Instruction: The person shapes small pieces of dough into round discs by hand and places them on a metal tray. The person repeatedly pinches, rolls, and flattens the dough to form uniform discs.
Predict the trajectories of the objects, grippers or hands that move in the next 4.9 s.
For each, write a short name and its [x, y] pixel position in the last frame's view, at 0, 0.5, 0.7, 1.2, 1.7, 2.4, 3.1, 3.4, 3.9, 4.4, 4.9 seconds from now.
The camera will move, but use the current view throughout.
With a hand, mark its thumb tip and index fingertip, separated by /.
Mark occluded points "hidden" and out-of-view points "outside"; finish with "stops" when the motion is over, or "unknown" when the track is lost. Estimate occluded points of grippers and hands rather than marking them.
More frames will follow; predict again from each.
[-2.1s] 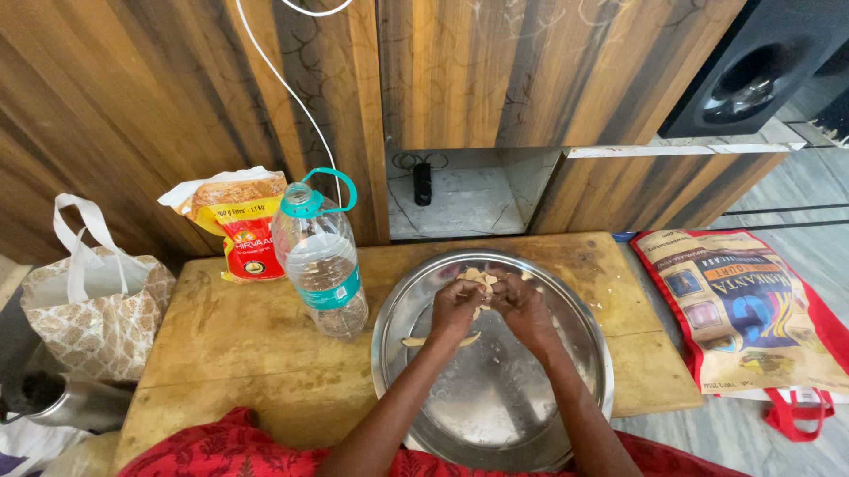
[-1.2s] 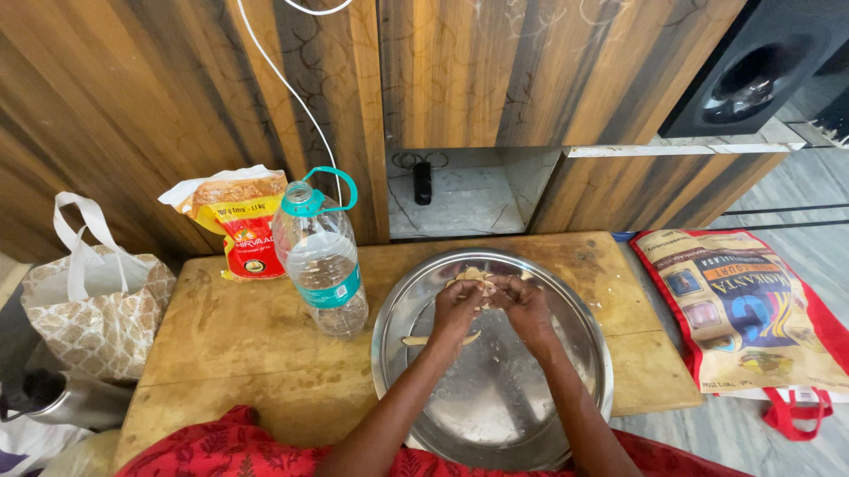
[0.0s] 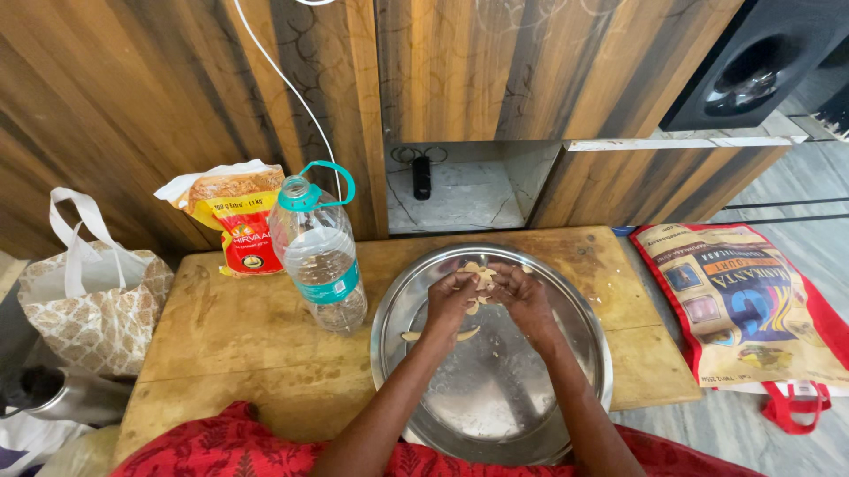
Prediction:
left hand: [476, 279]/[480, 279] [479, 284]/[482, 286] [482, 285]/[484, 286] [476, 283]/[481, 283] [474, 280]/[478, 282] [478, 281]/[483, 281] [486, 292]/[489, 292] [483, 291]/[485, 292] [479, 290]/[483, 294] [482, 296]/[482, 295] [476, 290]/[479, 289]
right hand: [491, 289]/[489, 268] [491, 290]/[487, 273] [489, 286]/[485, 277] [485, 293]/[485, 275] [488, 294]/[488, 269] [496, 284]/[492, 276] [496, 286]/[488, 285] stops

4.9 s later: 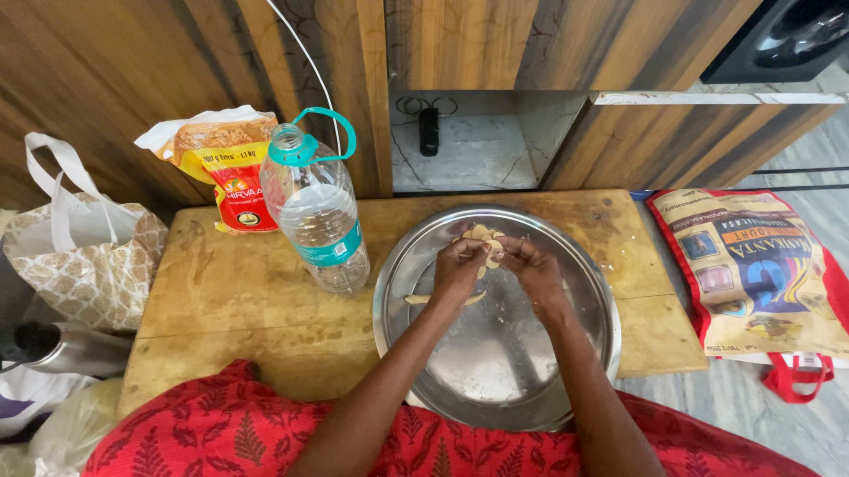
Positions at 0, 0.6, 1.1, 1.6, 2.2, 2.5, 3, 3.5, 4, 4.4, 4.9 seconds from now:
small dough piece: [494, 248] [492, 246] [493, 246] [501, 248] [513, 233] [515, 244] stops
left hand: [487, 250]/[489, 249] [486, 247]/[489, 249] [489, 250]/[489, 250] [455, 246]/[459, 239] [454, 247]/[460, 244] [451, 241]/[455, 238] [457, 249]/[461, 249] [460, 296]/[462, 290] [458, 293]/[462, 285] [462, 294]/[465, 281] [468, 292]/[470, 286]
right hand: [498, 259]/[496, 244] [497, 259]/[496, 239] [496, 255]/[495, 241] [502, 250]/[501, 244] [521, 235]/[520, 220] [522, 240]/[518, 232] [523, 242]/[525, 233] [490, 277]/[483, 270] [481, 300]/[477, 284] [478, 292]/[474, 282] [483, 293]/[480, 282]

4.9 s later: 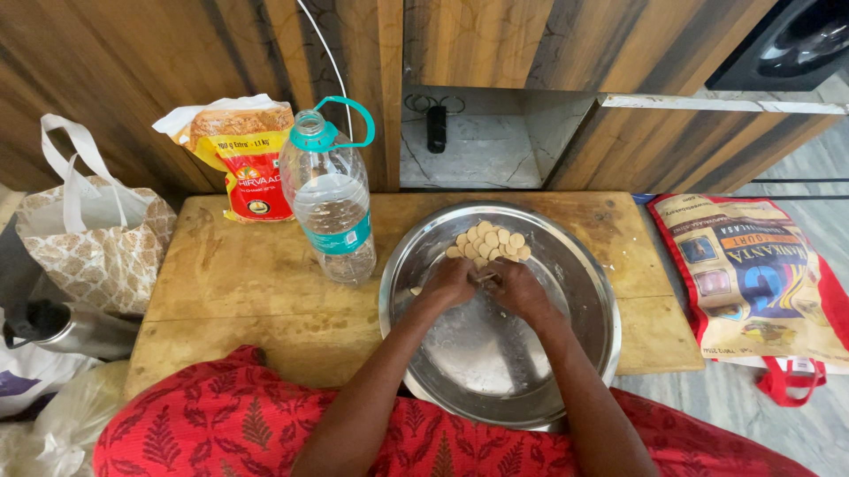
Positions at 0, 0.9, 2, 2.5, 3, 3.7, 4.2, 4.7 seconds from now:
small dough piece: hidden [475, 276] [492, 251] [493, 247] [493, 247] [482, 252] [460, 270] hidden
left hand: [473, 286]/[475, 280] [467, 287]/[473, 281] [487, 251]/[490, 241] [487, 244]/[492, 238] [486, 241]/[491, 240] [473, 232]/[483, 231] [448, 220]/[484, 218] [489, 255]/[515, 249]
right hand: [488, 287]/[485, 276] [481, 288]/[483, 279] [497, 255]/[492, 239] [507, 249]/[495, 232] [505, 252]/[495, 234] [489, 257]/[486, 242] [490, 259]/[476, 229] [501, 258]/[501, 212]

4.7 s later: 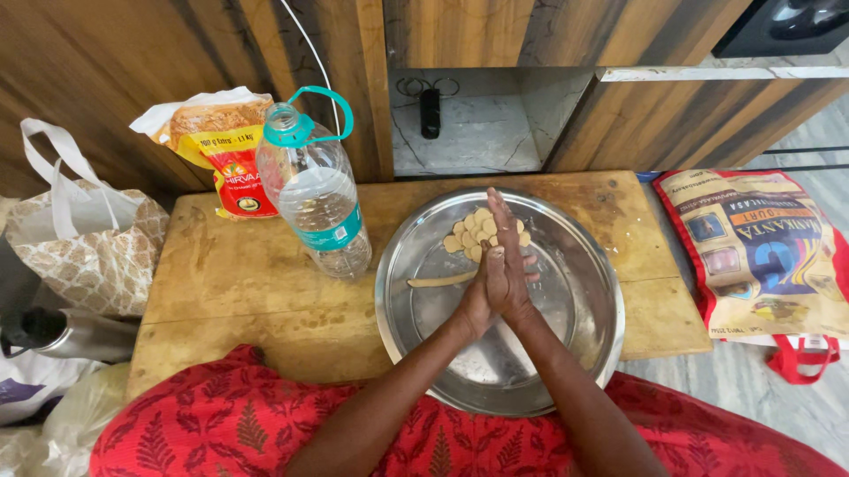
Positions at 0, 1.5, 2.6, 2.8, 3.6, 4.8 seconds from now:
small dough piece: hidden hidden hidden hidden [473, 282] [496, 235]
left hand: [486, 244]/[515, 236] [455, 220]/[479, 196] [459, 230]/[505, 220] [472, 237]/[499, 219] [441, 229]/[497, 228] [491, 232]/[493, 235]
right hand: [497, 247]/[497, 199] [481, 266]/[479, 211] [470, 261]/[470, 209] [466, 275]/[472, 219] [530, 218]/[495, 203] [505, 237]/[501, 229]

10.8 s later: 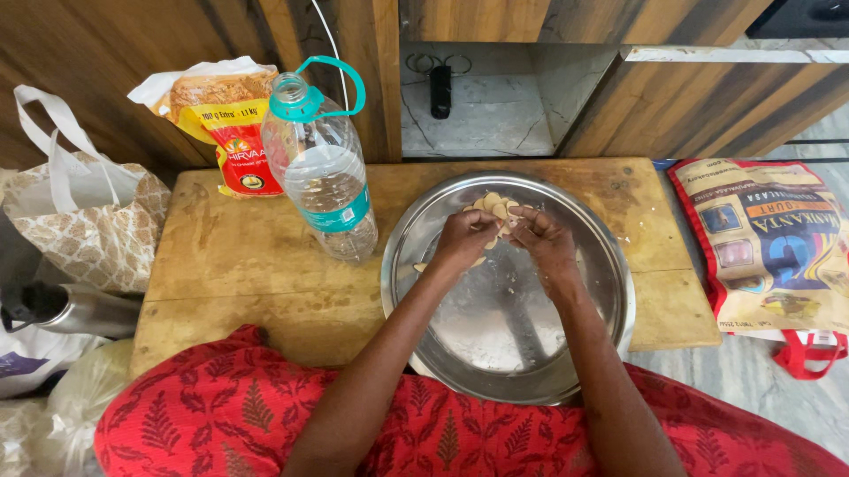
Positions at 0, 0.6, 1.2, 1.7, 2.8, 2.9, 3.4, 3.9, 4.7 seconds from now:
right hand: [512, 224]/[510, 210] [507, 231]/[505, 229] [508, 232]/[505, 224] [506, 230]/[503, 226] [502, 234]/[499, 224] [504, 236]/[499, 227] [501, 237]/[498, 229] stops

